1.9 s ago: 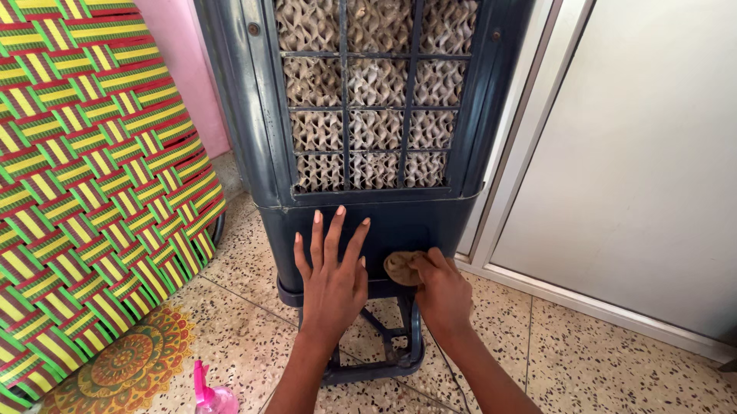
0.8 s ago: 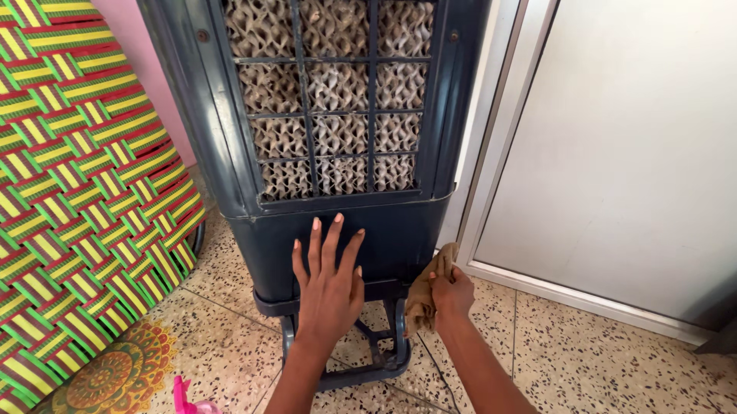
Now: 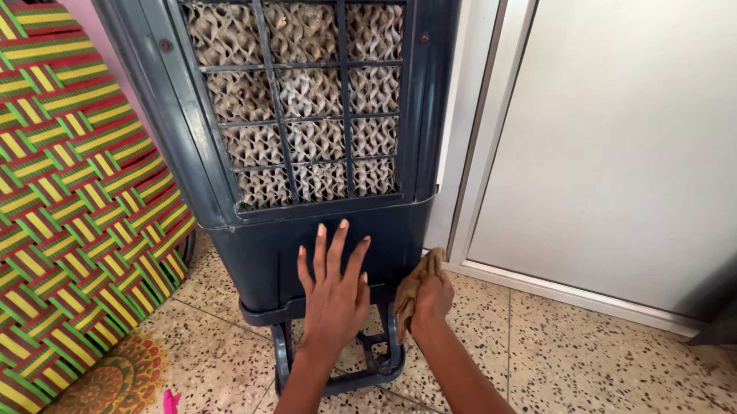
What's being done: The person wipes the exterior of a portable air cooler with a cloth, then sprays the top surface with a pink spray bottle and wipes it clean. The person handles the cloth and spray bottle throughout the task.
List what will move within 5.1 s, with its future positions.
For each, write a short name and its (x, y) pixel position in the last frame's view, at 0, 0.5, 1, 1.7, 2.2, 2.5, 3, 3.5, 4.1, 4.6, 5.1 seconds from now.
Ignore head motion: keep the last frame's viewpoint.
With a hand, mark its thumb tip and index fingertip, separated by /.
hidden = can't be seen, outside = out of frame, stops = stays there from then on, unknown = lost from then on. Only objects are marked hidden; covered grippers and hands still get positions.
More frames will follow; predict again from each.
brown cloth: (411, 290) (420, 236) (406, 295) (413, 243) (400, 249) (410, 255) (403, 290) (408, 257) (412, 286) (425, 266) (396, 283)
left hand: (361, 275)/(366, 239) (354, 275)/(356, 236) (352, 276)/(358, 232) (350, 277)/(356, 231) (348, 277)/(353, 231) (345, 275)/(350, 230) (346, 282)/(354, 233) (349, 282)/(356, 234) (350, 283)/(358, 235) (350, 283)/(358, 234) (346, 278)/(354, 232)
right hand: (426, 273)/(420, 267) (426, 233)/(445, 208) (425, 282)/(425, 255) (412, 251)/(433, 215) (405, 267)/(411, 222) (424, 243)/(444, 208) (422, 275)/(437, 245) (417, 242)/(441, 208) (427, 265)/(432, 236) (437, 244)/(438, 216) (411, 261)/(440, 236)

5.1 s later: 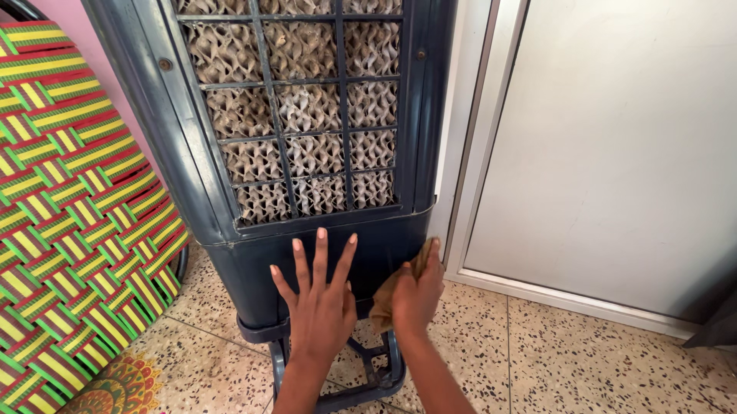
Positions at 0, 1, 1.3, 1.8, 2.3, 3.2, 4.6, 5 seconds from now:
brown cloth: (394, 290) (407, 265) (418, 274) (406, 277) (403, 296) (385, 309) (317, 304) (288, 313)
left hand: (343, 287)/(350, 240) (323, 287)/(330, 239) (325, 295)/(340, 248) (343, 289)/(332, 250) (315, 293)/(316, 267) (322, 297)/(320, 268) (238, 281)/(208, 248) (230, 299)/(213, 265)
right hand: (408, 267)/(435, 241) (421, 263)/(446, 221) (438, 255)/(444, 228) (420, 272)/(435, 221) (423, 275)/(436, 236) (421, 281)/(416, 273) (315, 345)/(308, 304) (301, 359)/(283, 317)

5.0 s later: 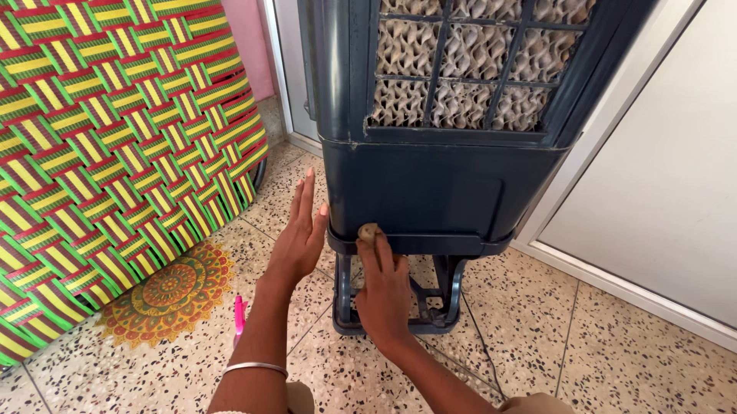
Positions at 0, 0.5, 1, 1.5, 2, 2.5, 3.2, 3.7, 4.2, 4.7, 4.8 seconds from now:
brown cloth: (368, 238) (401, 260) (442, 252) (438, 246) (382, 247) (332, 231) (386, 276) (388, 287) (389, 300) (415, 311) (391, 303)
left hand: (323, 208)/(309, 172) (366, 246)/(318, 183) (368, 255)/(320, 182) (370, 255)/(323, 177) (371, 250)/(325, 183) (337, 261)/(311, 219) (319, 265)/(308, 242) (331, 286)/(325, 262) (359, 304)/(359, 279) (384, 315)/(379, 291) (382, 317)/(379, 291)
right hand: (373, 284)/(364, 241) (389, 288)/(366, 264) (453, 277)/(437, 265) (440, 278)/(431, 251) (377, 274)/(378, 246) (347, 271)/(326, 239) (364, 273)/(358, 255) (375, 300)/(342, 291) (364, 323)/(351, 308) (425, 338)/(405, 301) (404, 340)/(388, 305)

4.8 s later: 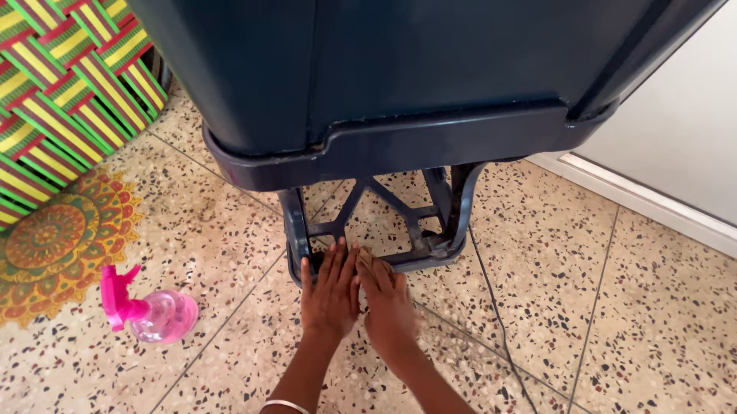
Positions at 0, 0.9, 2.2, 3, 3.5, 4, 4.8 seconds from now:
brown cloth: (368, 260) (423, 249) (530, 197) (555, 143) outside outside outside
left hand: (357, 279)/(352, 244) (366, 280)/(352, 248) (536, 159)/(610, 99) (612, 26)/outside unknown
right hand: (387, 309)/(364, 263) (442, 296)/(415, 250) (548, 188)/(574, 145) (600, 109)/(602, 63) outside (583, 15)/outside outside

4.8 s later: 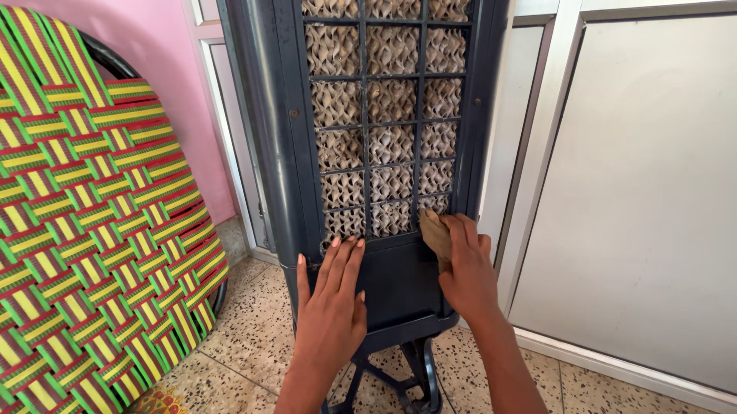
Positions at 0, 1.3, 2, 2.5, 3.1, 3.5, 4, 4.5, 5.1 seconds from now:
brown cloth: (434, 236) (426, 248) (413, 248) (469, 262) (456, 311) (462, 280) (466, 236) (466, 228) (460, 255)
left hand: (358, 295)/(357, 244) (360, 287)/(356, 246) (352, 283)/(348, 247) (432, 281)/(435, 240) (434, 284)/(427, 242) (434, 282)/(428, 243) stops
right hand: (454, 272)/(444, 223) (437, 269)/(434, 228) (420, 264)/(430, 230) (472, 280)/(490, 243) (470, 296)/(491, 266) (447, 298)/(474, 268) (466, 266)/(464, 229) (467, 262)/(454, 223) (434, 281)/(453, 252)

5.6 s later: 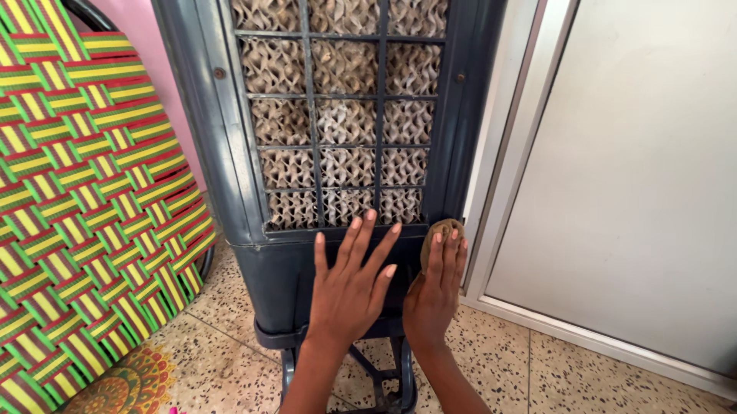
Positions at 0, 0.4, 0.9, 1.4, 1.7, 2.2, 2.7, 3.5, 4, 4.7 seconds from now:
brown cloth: (440, 239) (419, 244) (365, 267) (400, 241) (435, 252) (432, 275) (413, 298) (351, 242) (338, 296) (385, 266)
left hand: (390, 265)/(394, 226) (328, 260)/(321, 221) (310, 257)/(304, 222) (312, 261)/(306, 223) (315, 260)/(307, 225) (322, 256)/(307, 229) (320, 254)/(308, 229) (318, 259)/(314, 230) (309, 278)/(312, 228) (263, 263)/(241, 220)
right hand: (428, 272)/(438, 235) (404, 275)/(409, 236) (336, 283)/(317, 249) (418, 277)/(384, 244) (439, 278)/(435, 234) (434, 264)/(466, 237) (439, 278)/(458, 259) (318, 276)/(342, 241) (289, 317)/(293, 279) (379, 294)/(376, 264)

